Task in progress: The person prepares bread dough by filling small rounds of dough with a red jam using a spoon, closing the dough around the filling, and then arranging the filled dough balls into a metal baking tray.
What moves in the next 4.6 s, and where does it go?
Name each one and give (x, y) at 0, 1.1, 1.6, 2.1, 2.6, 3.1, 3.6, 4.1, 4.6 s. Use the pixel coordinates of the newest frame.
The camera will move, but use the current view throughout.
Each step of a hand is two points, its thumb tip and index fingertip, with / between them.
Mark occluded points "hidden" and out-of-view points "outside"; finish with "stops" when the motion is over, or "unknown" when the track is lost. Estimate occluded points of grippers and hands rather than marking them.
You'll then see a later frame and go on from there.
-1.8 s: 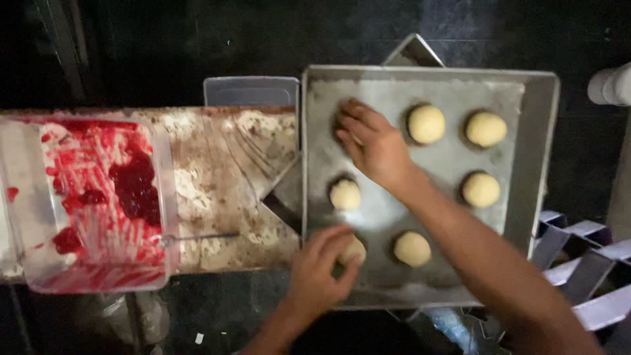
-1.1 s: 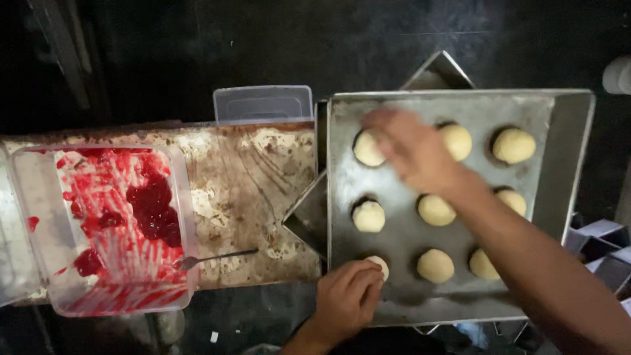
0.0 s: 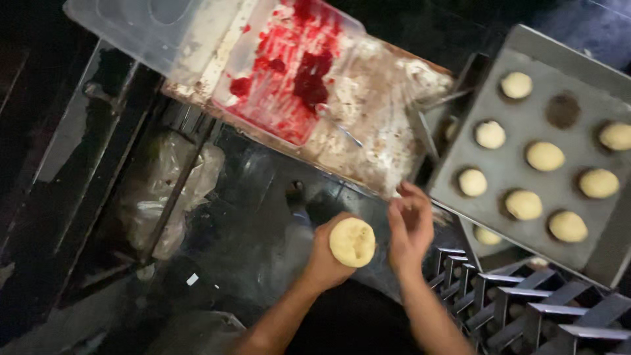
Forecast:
metal spoon: (344, 132) (227, 125) (223, 122) (318, 139) (286, 156) stops
round dough ball: (352, 243) (169, 158) (196, 123) (199, 126) (321, 194) outside outside outside outside
left hand: (373, 249)/(362, 226) (192, 162)/(176, 143) (214, 132)/(205, 109) (219, 138)/(214, 118) (335, 198)/(330, 171) outside outside outside outside
right hand: (389, 207)/(397, 198) (254, 140)/(251, 133) (252, 132)/(247, 127) (327, 145)/(328, 142) (345, 215)/(349, 199) outside outside outside outside

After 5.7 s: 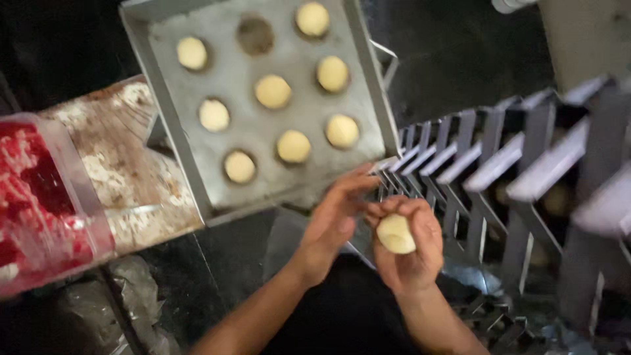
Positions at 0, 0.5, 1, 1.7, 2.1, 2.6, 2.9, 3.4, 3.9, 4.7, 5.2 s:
metal spoon: (118, 211) (118, 211) (118, 211) (118, 211) (118, 211) (118, 211) (118, 211) (118, 211) (104, 222) (95, 223) (97, 234)
round dough ball: (396, 234) hidden hidden (279, 81) (279, 81) (279, 81) (279, 81) (279, 81) hidden hidden hidden
round dough ball: (313, 19) (313, 19) (313, 19) (345, 256) (224, 318) outside outside outside outside (5, 329) (1, 329)
left hand: (353, 223)/(369, 186) (250, 175)/(235, 160) (259, 170)/(244, 157) (353, 223)/(345, 237) (265, 307)/(248, 282) outside/(34, 352) outside (93, 344)/(71, 327) (45, 326)/(29, 317) (50, 322)/(38, 309) (46, 320)/(32, 307)
right hand: (423, 220)/(402, 213) (262, 85)/(250, 57) (268, 77)/(251, 54) (377, 229)/(365, 220) outside/(226, 340) outside outside (65, 325)/(53, 303) (109, 234)/(101, 227) (85, 220)/(94, 216) (92, 232)/(96, 232)

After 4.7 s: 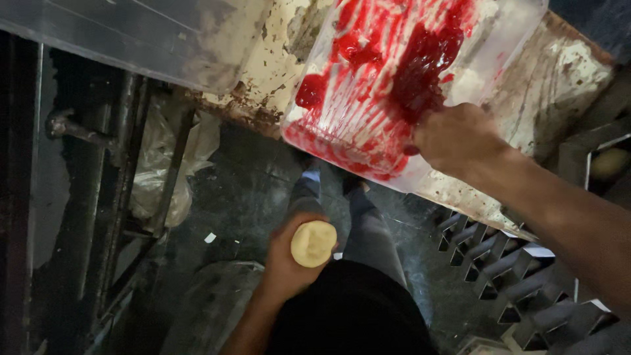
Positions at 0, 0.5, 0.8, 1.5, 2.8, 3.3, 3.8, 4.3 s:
metal spoon: (419, 149) (405, 162) (367, 158) (385, 238) (344, 173) (370, 167) (366, 197) (414, 261)
round dough ball: (314, 244) (316, 244) (318, 246) (335, 260) (282, 256) (298, 251) (291, 250) (351, 273)
left hand: (335, 252)/(325, 223) (337, 248)/(329, 221) (346, 248)/(331, 223) (367, 263)/(350, 241) (309, 253)/(287, 229) (328, 253)/(306, 231) (318, 251)/(300, 229) (384, 289)/(370, 252)
right hand: (431, 146)/(436, 145) (426, 166)/(410, 160) (381, 166)/(371, 157) (413, 259)/(410, 250) (353, 184)/(353, 179) (383, 178)/(388, 180) (379, 210)/(376, 202) (428, 267)/(436, 276)

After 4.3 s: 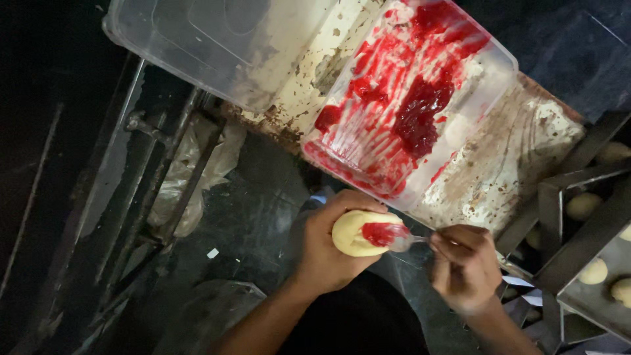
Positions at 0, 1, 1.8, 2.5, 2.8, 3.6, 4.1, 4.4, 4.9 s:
metal spoon: (418, 239) (468, 245) stops
round dough ball: (365, 233) (526, 333) outside outside outside outside outside outside outside
left hand: (393, 243)/(382, 208) (552, 338)/(564, 323) outside outside outside outside outside outside outside
right hand: (430, 232)/(436, 235) (569, 349)/(564, 333) outside outside outside outside outside outside outside

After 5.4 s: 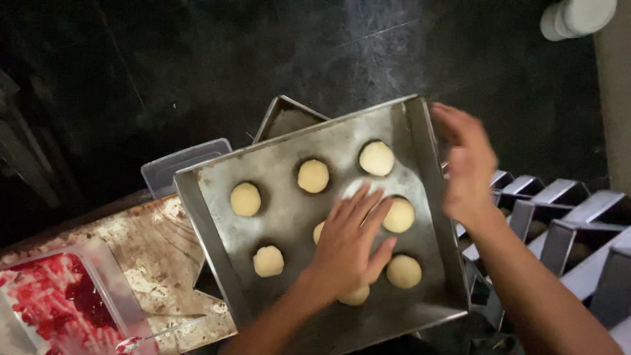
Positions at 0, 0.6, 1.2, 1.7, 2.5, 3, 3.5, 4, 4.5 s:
metal spoon: (164, 332) (164, 332) (164, 332) (144, 250) (91, 286) (50, 335) (141, 257) (158, 251) (158, 251)
round dough ball: (398, 215) (403, 246) outside outside outside outside outside outside outside
left hand: (392, 239)/(387, 198) (397, 246)/(385, 205) outside outside outside outside outside outside outside
right hand: (457, 149)/(438, 110) (398, 251)/(422, 235) (312, 331)/(291, 334) (121, 281)/(116, 263) (53, 307)/(45, 304) outside (89, 285)/(79, 287) outside/(52, 349) outside

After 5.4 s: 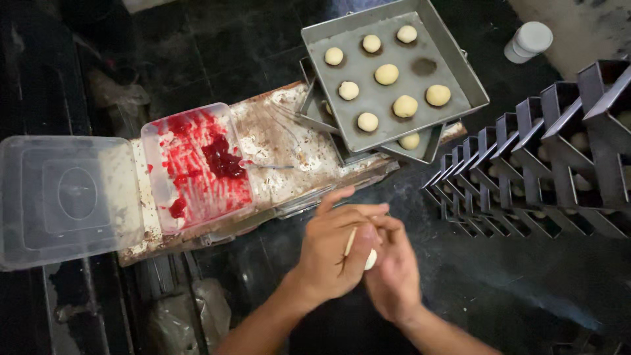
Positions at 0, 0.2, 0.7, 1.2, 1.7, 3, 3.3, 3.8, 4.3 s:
metal spoon: (268, 166) (268, 166) (268, 166) (268, 166) (268, 166) (268, 166) (268, 166) (325, 81) (241, 105)
round dough ball: (362, 250) (397, 243) (588, 183) (630, 149) (535, 54) outside outside hidden hidden
round dough ball: (438, 95) (438, 95) (438, 95) (438, 95) (438, 95) (493, 129) (444, 122) (348, 172) (266, 206)
left hand: (378, 229)/(384, 238) (431, 241)/(439, 212) (596, 204)/(600, 184) outside (510, 90)/(494, 74) (538, 72)/(526, 83) (487, 103)/(466, 75) (353, 132)/(335, 119) (257, 170)/(238, 164)
right hand: (386, 261)/(377, 225) (431, 239)/(389, 207) (623, 181)/(593, 164) outside (528, 43)/(527, 39) (563, 73)/(545, 87) (480, 78)/(481, 82) (341, 104)/(340, 93) (281, 121)/(269, 115)

